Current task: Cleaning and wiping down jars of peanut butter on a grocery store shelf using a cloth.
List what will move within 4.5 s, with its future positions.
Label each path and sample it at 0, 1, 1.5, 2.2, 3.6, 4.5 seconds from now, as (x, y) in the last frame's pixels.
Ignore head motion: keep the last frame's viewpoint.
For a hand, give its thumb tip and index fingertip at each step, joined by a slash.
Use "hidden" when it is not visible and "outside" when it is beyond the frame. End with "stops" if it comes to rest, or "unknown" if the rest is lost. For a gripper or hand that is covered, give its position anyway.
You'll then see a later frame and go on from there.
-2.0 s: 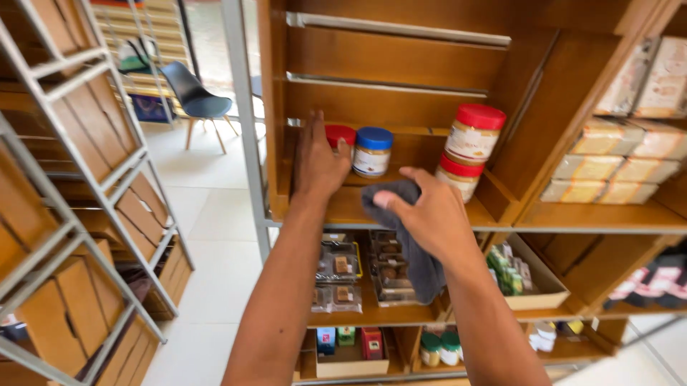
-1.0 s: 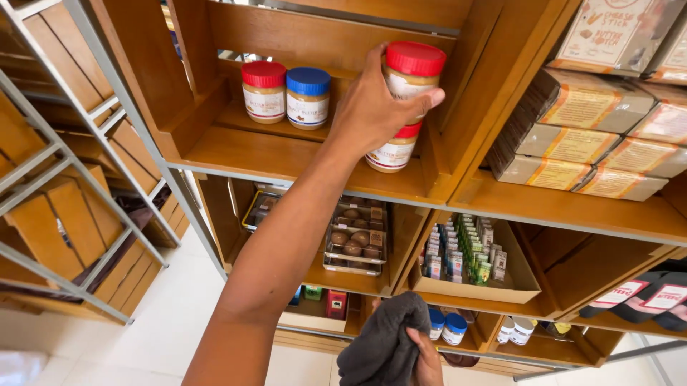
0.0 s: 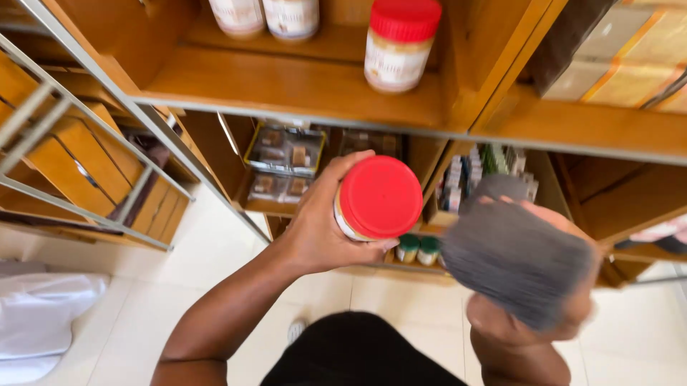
dark gray cloth: (513, 255) (306, 253) (274, 323) (347, 350) (389, 343) (382, 339)
red-lidded peanut butter jar: (376, 200) (310, 296) (307, 276) (336, 296) (365, 303) (329, 264)
left hand: (388, 243)/(360, 147) (304, 322)/(306, 257) (301, 307)/(295, 249) (328, 339)/(332, 264) (360, 350)/(340, 260) (342, 298)/(308, 232)
right hand: (454, 286)/(481, 255) (303, 261)/(319, 235) (278, 321)/(317, 288) (390, 290)/(381, 271) (428, 295)/(402, 269) (416, 298)/(389, 283)

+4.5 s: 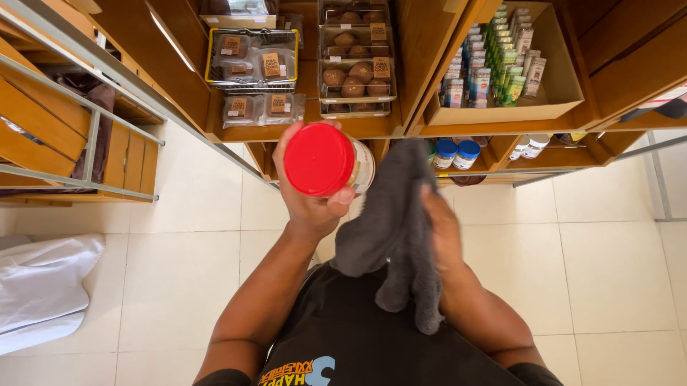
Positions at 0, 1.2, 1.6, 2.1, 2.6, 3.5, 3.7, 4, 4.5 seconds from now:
dark gray cloth: (395, 231) (412, 163) (394, 149) (344, 126) (388, 69) (358, 80) (359, 83) (351, 76) (374, 98)
red-lidded peanut butter jar: (327, 162) (363, 172) (306, 152) hidden outside outside outside outside outside
left hand: (352, 191)/(296, 126) (400, 201)/(331, 125) (341, 182)/(272, 99) unknown
right hand: (427, 182)/(394, 174) (431, 158)/(401, 138) (403, 153)/(398, 118) (354, 108)/(368, 52) (382, 45)/outside (354, 73)/(360, 30) (360, 75)/(366, 34) (360, 81)/(361, 51) (381, 100)/(383, 65)

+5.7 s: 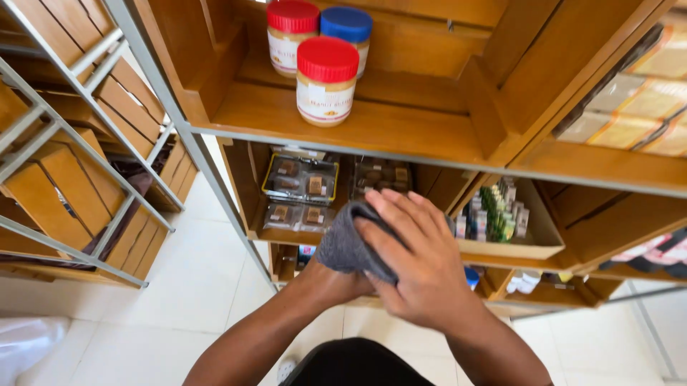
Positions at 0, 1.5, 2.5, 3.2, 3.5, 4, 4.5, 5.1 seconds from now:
dark gray cloth: (352, 241) (416, 281) (438, 293) (418, 329) (419, 305) (436, 280) (422, 315) (451, 287)
red-lidded peanut butter jar: hidden (377, 280) (405, 271) (395, 279) (380, 269) (390, 273) (405, 266) (448, 166)
left hand: (397, 277)/(408, 233) (377, 322)/(376, 251) (404, 290)/(373, 240) (420, 321)/(375, 249) (390, 309)/(358, 236) (410, 301)/(385, 251) (434, 297)/(390, 234) (474, 197)/(423, 125)
right hand: (366, 259)/(364, 220) (419, 282)/(414, 241) (448, 286)/(431, 259) (428, 265)/(405, 259) (443, 264)/(416, 254) (446, 275)/(441, 266) (443, 264)/(423, 250) (476, 279)/(469, 266)

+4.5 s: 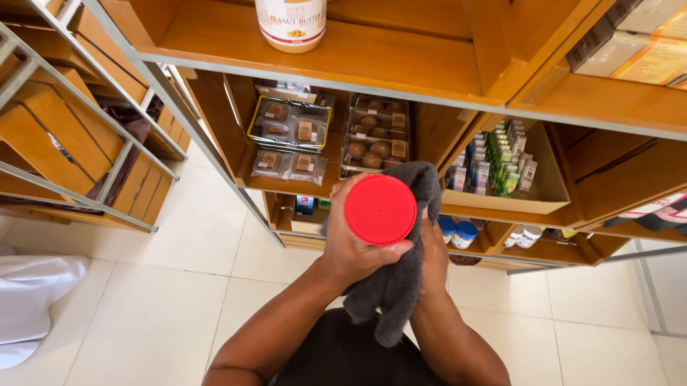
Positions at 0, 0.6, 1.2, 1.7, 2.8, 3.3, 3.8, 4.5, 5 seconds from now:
dark gray cloth: (403, 263) (434, 235) (425, 236) (420, 236) (413, 135) (416, 132) stops
red-lidded peanut butter jar: (291, 16) (291, 16) (291, 16) (291, 16) outside outside outside outside outside
red-lidded peanut butter jar: (380, 211) (421, 79) outside outside (425, 7) stops
left hand: (411, 246)/(367, 175) (458, 126)/(396, 23) outside (471, 11)/outside (309, 1)/outside outside outside outside outside
right hand: (430, 210)/(410, 195) (461, 227)/(457, 213) (440, 230)/(437, 206) (436, 231)/(429, 208) (421, 117)/(438, 83) (428, 124)/(446, 83) (429, 128)/(445, 87) (420, 103)/(431, 72) (423, 96)/(437, 57)

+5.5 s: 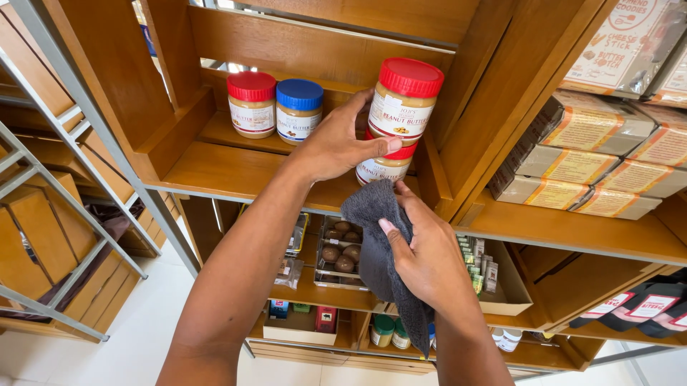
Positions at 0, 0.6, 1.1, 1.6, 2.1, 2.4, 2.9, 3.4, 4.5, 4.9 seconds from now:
dark gray cloth: (381, 247) (382, 249) (384, 256) (384, 254) (384, 254) (385, 262) (384, 265) outside outside outside
red-lidded peanut butter jar: (384, 163) (387, 163) (390, 164) (391, 168) (393, 167) (390, 163) (388, 165) (376, 206) stops
left hand: (401, 149)/(376, 90) (381, 161)/(370, 97) (391, 175)/(392, 121) (397, 182)/(391, 129) (397, 181)/(394, 118) (393, 178)/(391, 114) (397, 181)/(390, 110) (322, 247)/(332, 237) (406, 362)/(408, 352) (407, 362)/(413, 339)
right hand: (384, 223)/(395, 194) (385, 227)/(396, 204) (389, 241)/(399, 213) (389, 246)/(402, 222) (391, 247)/(402, 222) (389, 249)/(401, 219) (392, 258)/(402, 231) outside outside outside

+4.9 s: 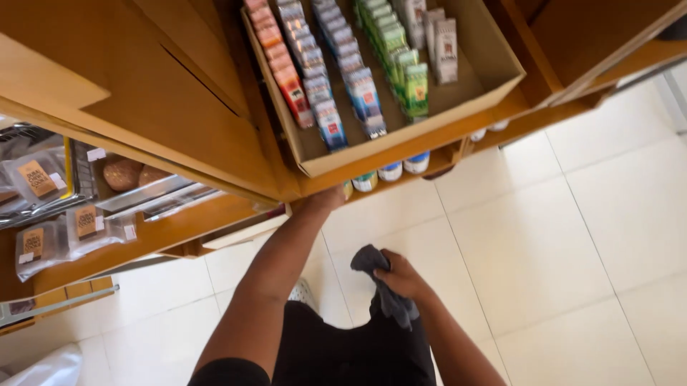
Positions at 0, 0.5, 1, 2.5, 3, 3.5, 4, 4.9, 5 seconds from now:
dark gray cloth: (381, 281) (371, 260) (373, 267) (361, 367) outside outside (118, 353) outside outside
green-lidded peanut butter jar: (346, 190) (337, 202) (333, 206) hidden hidden hidden hidden hidden hidden
left hand: (342, 190)/(341, 163) (347, 204)/(346, 174) (341, 209)/(340, 173) outside/(216, 317) outside/(185, 378) outside/(161, 345) outside/(60, 340) outside outside
right hand: (376, 270)/(374, 259) (370, 252)/(368, 243) (370, 256)/(368, 246) outside/(398, 343) outside outside (99, 349)/(142, 306) (145, 359)/(147, 321) outside/(135, 350)

